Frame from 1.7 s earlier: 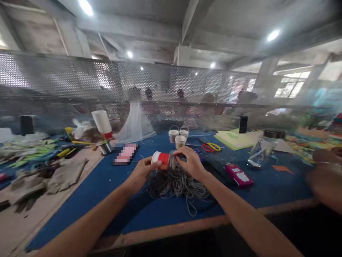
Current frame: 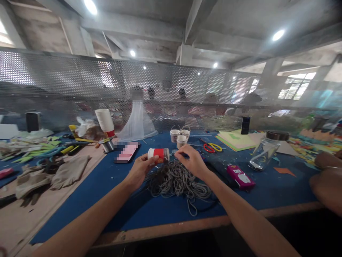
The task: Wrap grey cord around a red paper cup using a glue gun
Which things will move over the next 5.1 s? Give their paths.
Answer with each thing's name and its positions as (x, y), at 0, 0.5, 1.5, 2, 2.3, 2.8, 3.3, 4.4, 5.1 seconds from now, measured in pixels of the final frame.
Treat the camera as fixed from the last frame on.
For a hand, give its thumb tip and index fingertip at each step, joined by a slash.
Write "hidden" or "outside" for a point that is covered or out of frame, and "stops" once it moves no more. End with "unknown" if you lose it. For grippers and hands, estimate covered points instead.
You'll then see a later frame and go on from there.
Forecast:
blue glue gun: (195, 155) (194, 155) (196, 140) (185, 152) (184, 154) (183, 154) (183, 154) (183, 156) (182, 158)
right hand: (177, 155)/(177, 156) (198, 159)/(201, 157) (191, 148)/(194, 155) (180, 159)/(182, 161) (180, 160)/(184, 162) (180, 161)/(183, 161) (180, 161)/(184, 160) (180, 163)/(185, 164) (180, 164)/(185, 164)

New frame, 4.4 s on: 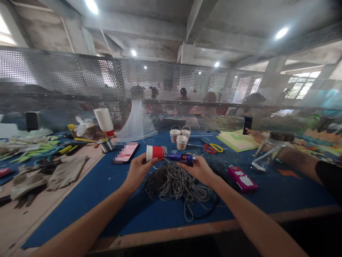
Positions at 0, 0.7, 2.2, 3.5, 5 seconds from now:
red and white paper cup: (157, 152) (156, 153) (157, 154) (157, 155) (162, 161)
blue glue gun: (182, 158) (182, 159) (192, 146) (201, 157) (201, 157)
left hand: (159, 158)/(159, 154) (158, 158)/(158, 154) (158, 158)/(159, 155) (158, 159)/(160, 156) (163, 164)/(164, 163)
right hand: (180, 164)/(184, 165) (179, 165)/(185, 165) (191, 151)/(194, 155) (167, 163)/(169, 160) (171, 157)/(171, 157)

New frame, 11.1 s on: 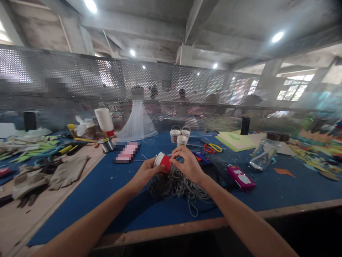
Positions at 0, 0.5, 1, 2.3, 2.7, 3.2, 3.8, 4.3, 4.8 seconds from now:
red and white paper cup: (164, 163) (164, 162) (164, 163) (162, 159) (162, 159) (161, 157) stops
blue glue gun: (201, 156) (201, 156) (201, 156) (201, 156) (194, 155) (197, 155) (195, 138) (189, 142) (191, 144)
left hand: (166, 166)/(167, 165) (166, 165)/(167, 164) (166, 165)/(167, 165) (164, 162)/(165, 161) (163, 161)/(164, 160) (161, 160)/(163, 157) (159, 158)/(160, 157) (158, 157)/(160, 156) (161, 158)/(163, 156)
right hand: (172, 160)/(173, 160) (172, 158)/(173, 160) (172, 159)/(173, 160) (175, 156)/(172, 158) (195, 156)/(197, 155) (202, 162)/(205, 161) (199, 145)/(199, 146) (189, 150)/(190, 149) (188, 151)/(186, 150)

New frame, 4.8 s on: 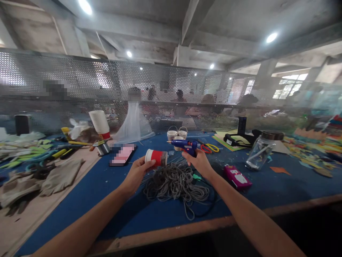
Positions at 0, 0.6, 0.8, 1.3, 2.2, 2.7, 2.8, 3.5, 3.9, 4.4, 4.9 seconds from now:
blue glue gun: (186, 146) (180, 155) (179, 157) (177, 161) (177, 161) (177, 161) (177, 161) (178, 159) (178, 158) stops
right hand: (183, 153)/(182, 152) (177, 162)/(179, 162) (176, 164)/(179, 163) (175, 167)/(177, 164) (175, 167)/(179, 165) (176, 167)/(179, 165) (176, 167)/(180, 165) (176, 166)/(181, 164) (177, 165)/(181, 163) stops

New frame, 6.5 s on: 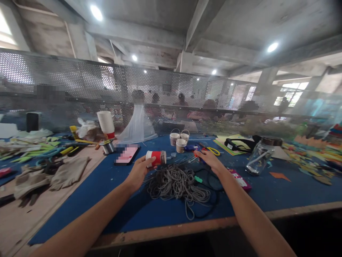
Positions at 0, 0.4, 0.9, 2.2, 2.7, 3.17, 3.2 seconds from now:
red and white paper cup: (156, 158) (157, 159) (159, 159) (162, 161) stops
blue glue gun: (194, 148) (200, 154) (198, 158) stops
left hand: (157, 157)/(157, 158) (158, 158)/(159, 157) (160, 160)/(163, 160) (163, 164)/(165, 164) (164, 165)/(166, 165) stops
right hand: (195, 151)/(197, 158) (201, 156)/(206, 162) (175, 158)/(172, 155) (172, 161)/(171, 160) (173, 161)/(172, 161) stops

